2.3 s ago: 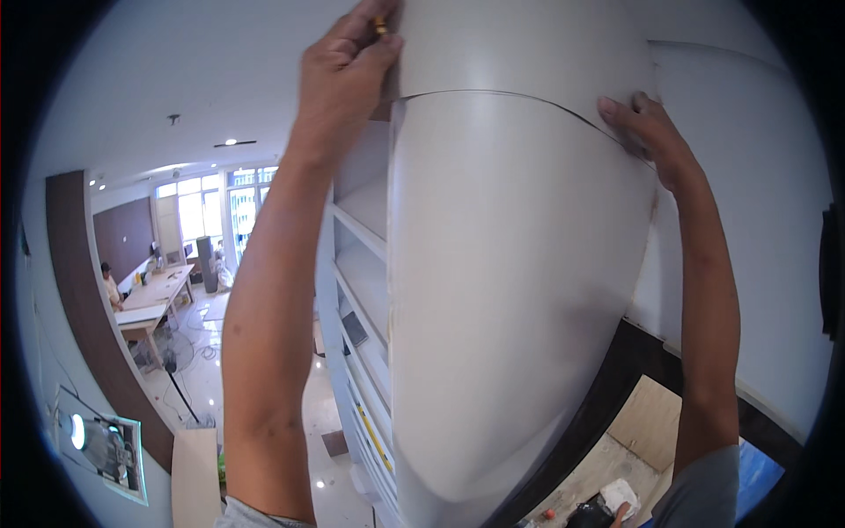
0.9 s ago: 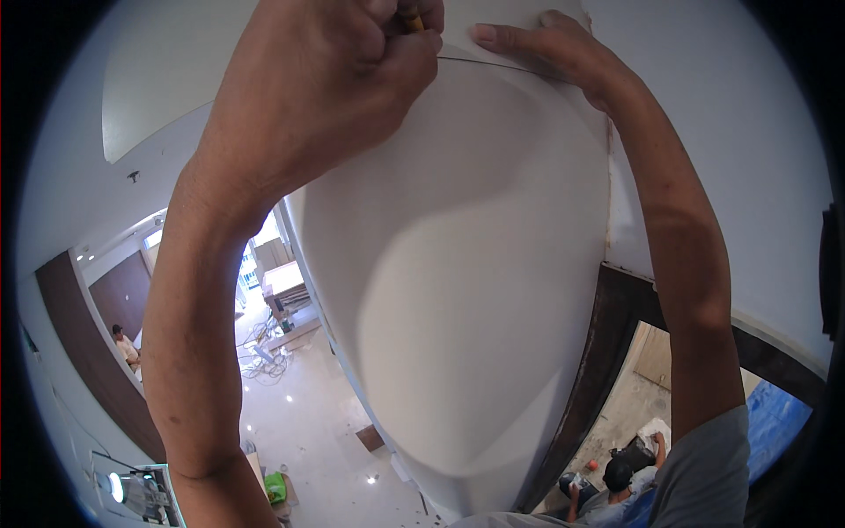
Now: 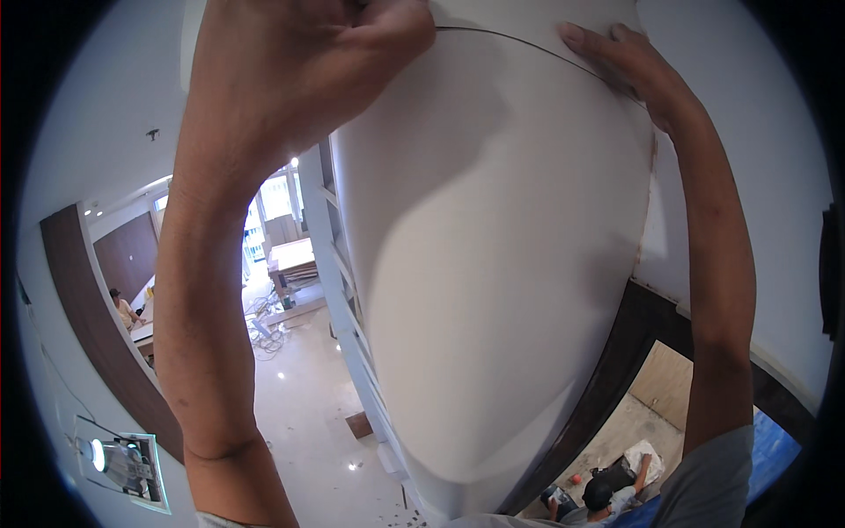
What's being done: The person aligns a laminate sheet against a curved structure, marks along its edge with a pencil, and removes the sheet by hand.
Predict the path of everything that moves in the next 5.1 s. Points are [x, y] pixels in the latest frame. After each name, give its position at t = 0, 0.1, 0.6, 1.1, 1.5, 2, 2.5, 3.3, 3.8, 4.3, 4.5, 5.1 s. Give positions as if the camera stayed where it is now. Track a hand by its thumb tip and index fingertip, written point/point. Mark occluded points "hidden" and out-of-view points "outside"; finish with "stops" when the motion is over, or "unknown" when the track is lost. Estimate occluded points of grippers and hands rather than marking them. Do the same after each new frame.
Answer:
cream laminate sheet: [482, 13] [466, 9] outside outside outside outside outside outside outside outside outside outside
yellow pencil: outside [380, 1] [316, 14] outside outside [469, 6] outside outside outside outside outside outside
left hand: [383, 7]/[397, 17] [362, 16]/[372, 27] [330, 7]/[328, 4] outside [508, 52]/outside [426, 59]/[460, 9] outside outside [286, 30]/outside [250, 49]/outside [252, 26]/outside [317, 8]/outside
right hand: [564, 42]/[610, 42] [560, 49]/[593, 48] [559, 25]/[615, 35] [560, 16]/[612, 11] [553, 7]/outside [552, 1]/outside outside outside outside outside unknown

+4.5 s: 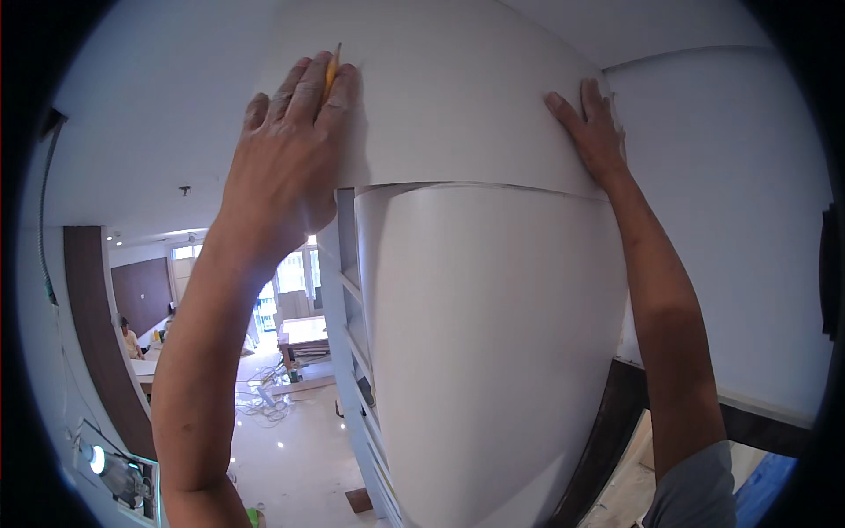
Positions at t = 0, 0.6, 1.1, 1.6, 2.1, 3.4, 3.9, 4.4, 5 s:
cream laminate sheet: [429, 86] [441, 86] [447, 96] [448, 94] [459, 67] [487, 60] [484, 64] [478, 64] [484, 61]
yellow pencil: [331, 73] [350, 94] [351, 95] [358, 97] [354, 92] [353, 94] [359, 99] [360, 95] [368, 99]
left hand: [299, 148]/[342, 69] [348, 137]/[351, 101] [351, 138]/[352, 102] [358, 141]/[360, 104] [347, 144]/[353, 96] [338, 145]/[346, 99] [353, 146]/[354, 103] [358, 140]/[356, 96] [355, 148]/[364, 101]

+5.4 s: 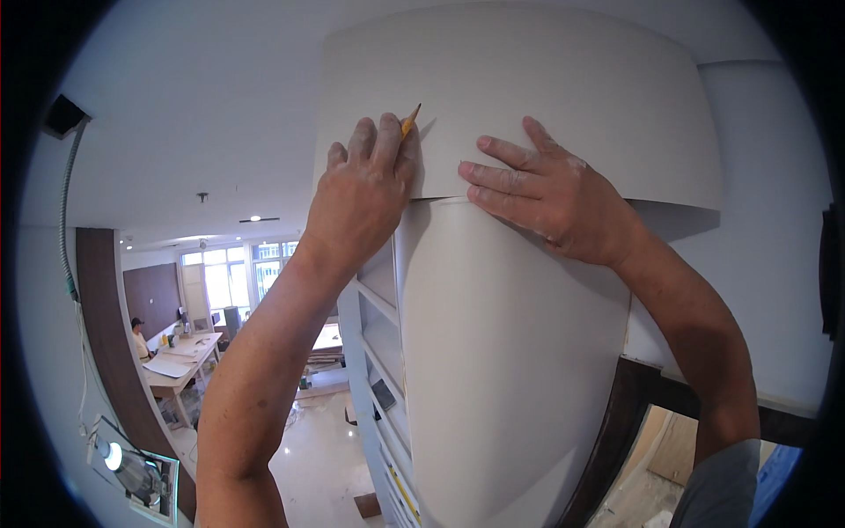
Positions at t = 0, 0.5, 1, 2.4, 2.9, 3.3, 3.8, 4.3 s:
cream laminate sheet: [508, 95] [507, 100] [535, 113] [476, 134] [441, 107] [437, 90] [494, 101] [492, 113]
yellow pencil: [407, 125] [395, 140] [377, 143] hidden hidden hidden hidden hidden
left hand: [391, 167]/[404, 124] [377, 178]/[399, 134] [347, 181]/[386, 134] [240, 50]/[216, 51] [260, 34]/[240, 35] [229, 40]/[221, 29] [221, 48]/[210, 40] [226, 47]/[215, 44]
right hand: [511, 208]/[480, 194] [513, 204]/[480, 193] [667, 175]/[640, 132] [590, 252]/[599, 213] [555, 286]/[572, 245] [553, 287]/[575, 245] [532, 253]/[568, 200] [539, 231]/[564, 190]

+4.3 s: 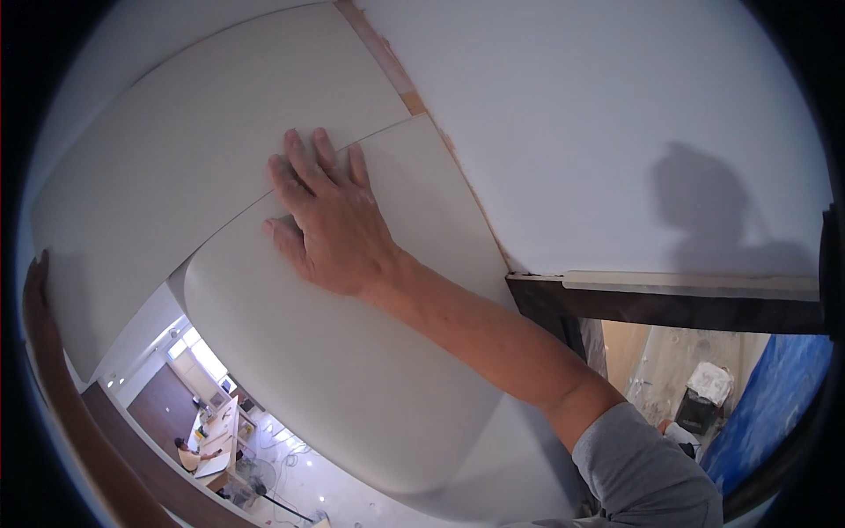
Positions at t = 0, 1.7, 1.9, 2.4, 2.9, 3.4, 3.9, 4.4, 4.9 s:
cream laminate sheet: [211, 129] [195, 126] [180, 128] [202, 115] [232, 123] [222, 122] [233, 118] [253, 106] [259, 87]
yellow pencil: hidden [160, 181] [207, 152] [241, 147] [183, 138] [162, 50] [198, 20] hidden hidden
left hand: [43, 253]/[42, 243] [198, 228]/[167, 179] [226, 209]/[208, 161] [235, 191]/[247, 159] [188, 147]/[204, 115] [167, 35]/[176, 47] [192, 3]/[185, 22] outside/[280, 5] outside/[255, 4]
right hand: [273, 227]/[283, 161] [304, 169]/[316, 114] [301, 170]/[315, 114] [297, 171]/[315, 115] [294, 174]/[312, 115] [290, 177]/[305, 116] [278, 178]/[295, 121] [264, 183]/[277, 125] [251, 185]/[264, 125]

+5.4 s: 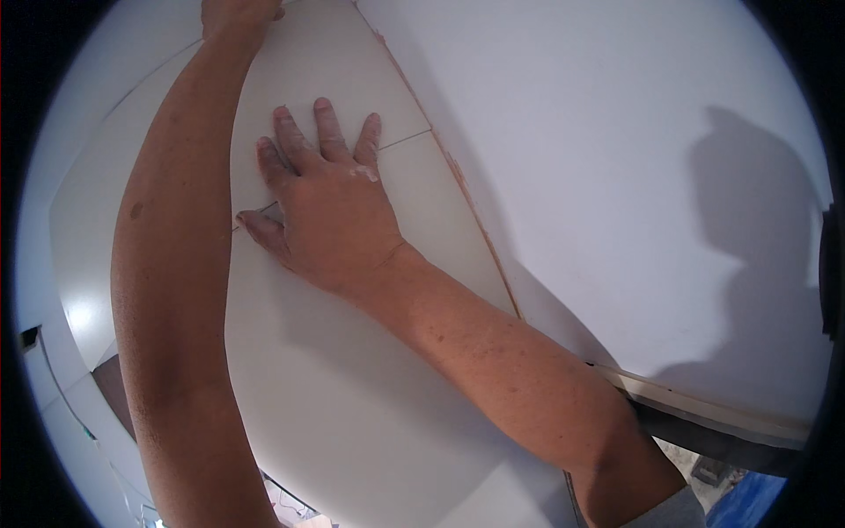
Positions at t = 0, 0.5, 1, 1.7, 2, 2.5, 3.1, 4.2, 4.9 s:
cream laminate sheet: [253, 103] [268, 91] [278, 79] [301, 78] [321, 68] [310, 65] [299, 64] [305, 80] [225, 129]
left hand: [253, 3]/[245, 9] outside outside outside outside/[318, 9] outside outside [293, 5]/[283, 11] outside/[239, 14]
right hand: [251, 215]/[270, 141] [251, 214]/[266, 137] [254, 213]/[266, 136] [258, 205]/[264, 133] [256, 205]/[258, 133] [250, 201]/[260, 124] [250, 194]/[255, 124] [259, 222]/[270, 142] [259, 226]/[276, 149]

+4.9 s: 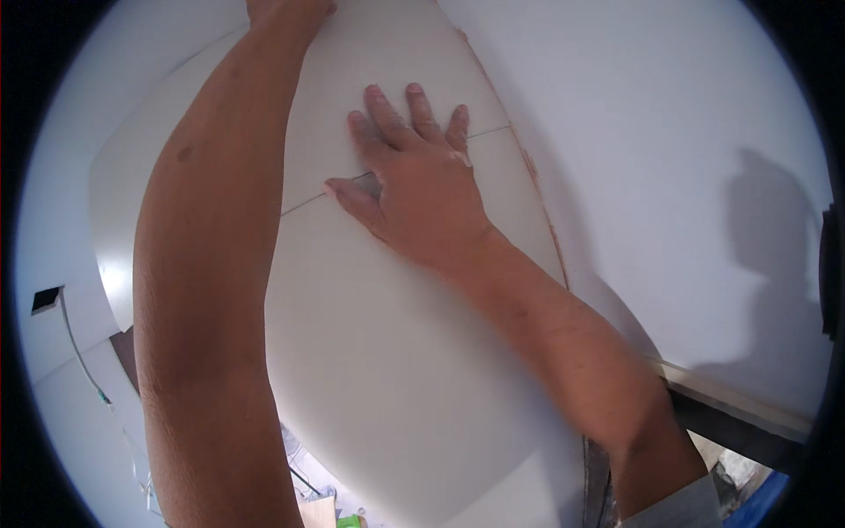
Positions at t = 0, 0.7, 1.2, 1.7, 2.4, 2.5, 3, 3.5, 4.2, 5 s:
cream laminate sheet: [314, 92] [243, 122] [240, 131] [247, 136] [245, 124] [246, 122] [247, 124] [313, 81] [408, 40] [422, 42]
left hand: outside [218, 27]/[211, 45] [208, 22]/[211, 31] [223, 16]/[208, 26] [224, 0]/[224, 12] [223, 3]/[225, 14] [220, 2]/[225, 15] outside outside outside
right hand: [338, 186]/[361, 118] [354, 183]/[378, 116] [317, 200]/[398, 97] [290, 224]/[393, 87] [288, 218]/[399, 82] [290, 215]/[397, 84] [290, 214]/[393, 80] [283, 209]/[390, 79] [304, 165]/[374, 76] [307, 178]/[372, 74]

